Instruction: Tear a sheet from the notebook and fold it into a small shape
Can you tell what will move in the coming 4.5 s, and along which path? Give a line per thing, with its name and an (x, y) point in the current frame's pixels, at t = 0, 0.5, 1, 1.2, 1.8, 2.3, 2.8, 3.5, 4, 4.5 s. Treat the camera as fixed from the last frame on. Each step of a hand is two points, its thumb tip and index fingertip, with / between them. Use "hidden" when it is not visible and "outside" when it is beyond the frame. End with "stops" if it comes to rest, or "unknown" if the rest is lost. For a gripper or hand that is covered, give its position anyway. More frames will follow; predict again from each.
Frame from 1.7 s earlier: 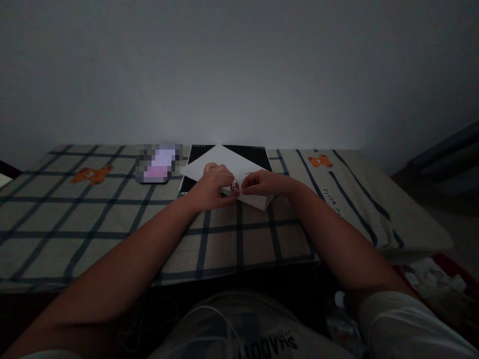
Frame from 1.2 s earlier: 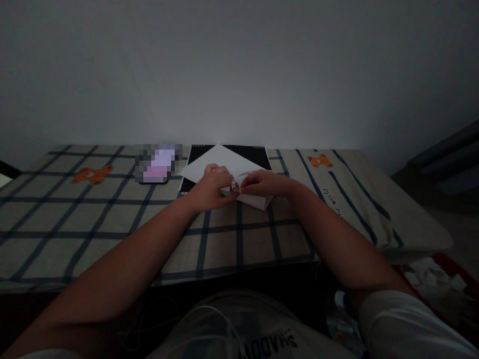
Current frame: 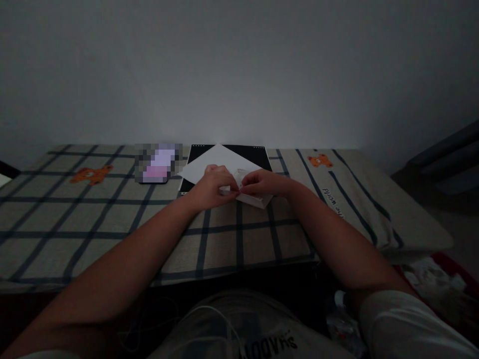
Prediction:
white paper sheet: (231, 171) (231, 171) (231, 171) (231, 170) (230, 170) (230, 170) (232, 171) (230, 171) (226, 171) (221, 165)
perforated paper strip: (242, 173) (242, 172) (242, 172) (239, 174) (238, 174) (239, 175) (238, 169) (241, 156) (248, 164) (248, 162)
left hand: (238, 193)/(234, 194) (237, 193)/(235, 194) (237, 193)/(235, 193) (238, 193)/(235, 193) (238, 195)/(237, 193) (237, 198)/(237, 196) (230, 178)/(228, 174) (236, 177)/(230, 191) (214, 162)/(208, 174) (232, 175)/(231, 179)
right hand: (240, 193)/(245, 195) (239, 192)/(245, 193) (242, 194)/(246, 196) (242, 193)/(244, 195) (243, 194)/(243, 197) (243, 197)/(244, 199) (245, 184)/(246, 184) (242, 172)/(244, 172) (243, 172)/(247, 168) (245, 168)/(246, 165)

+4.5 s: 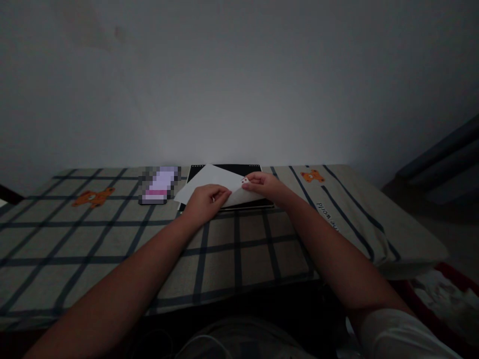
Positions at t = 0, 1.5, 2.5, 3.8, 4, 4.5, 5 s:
white paper sheet: (219, 184) (212, 202) stops
perforated paper strip: (245, 181) (232, 232) (230, 233) (230, 237) stops
left hand: (230, 193)/(229, 197) (234, 196)/(235, 199) (235, 197)/(235, 200) (237, 201)/(234, 205) stops
right hand: (242, 187)/(243, 184) (238, 198)/(239, 198) (237, 201)/(238, 200) (237, 203)/(240, 202) stops

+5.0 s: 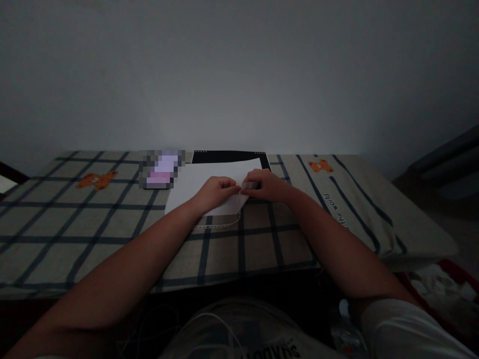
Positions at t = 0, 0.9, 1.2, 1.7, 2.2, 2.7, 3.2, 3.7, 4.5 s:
white paper sheet: (213, 186) (214, 185) (215, 185) (214, 184) (216, 184) (217, 182) (219, 181) (219, 180) (221, 178)
right hand: (241, 193)/(244, 190) (242, 194)/(248, 191) (242, 195)/(254, 192) (243, 193)/(248, 191) (243, 196)/(255, 191) (243, 194)/(248, 192) stops

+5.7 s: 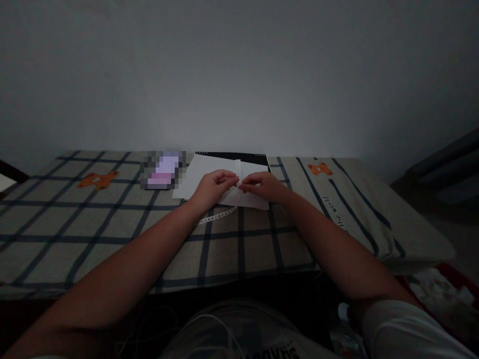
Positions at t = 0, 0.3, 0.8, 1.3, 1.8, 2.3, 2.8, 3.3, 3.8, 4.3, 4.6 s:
perforated paper strip: (233, 208) (245, 181) (255, 164) (233, 177) (238, 192) (238, 193) (240, 197) (239, 208) (241, 208) (238, 206) (237, 204)
left hand: (239, 179)/(237, 179) (243, 191)/(241, 189) (227, 170)/(226, 171) (228, 168)/(231, 172) (236, 180)/(234, 185) (235, 178)/(235, 187) (239, 183)/(238, 190) (243, 192)/(237, 204) (241, 187)/(238, 189) stops
right hand: (240, 187)/(241, 191) (247, 173)/(250, 174) (268, 151)/(270, 156) (246, 180)/(248, 181) (240, 186)/(242, 196) (239, 187)/(243, 195) (238, 188)/(247, 198) (241, 180)/(244, 180) (241, 180)/(243, 185) (243, 178)/(245, 186) (244, 175)/(246, 185)

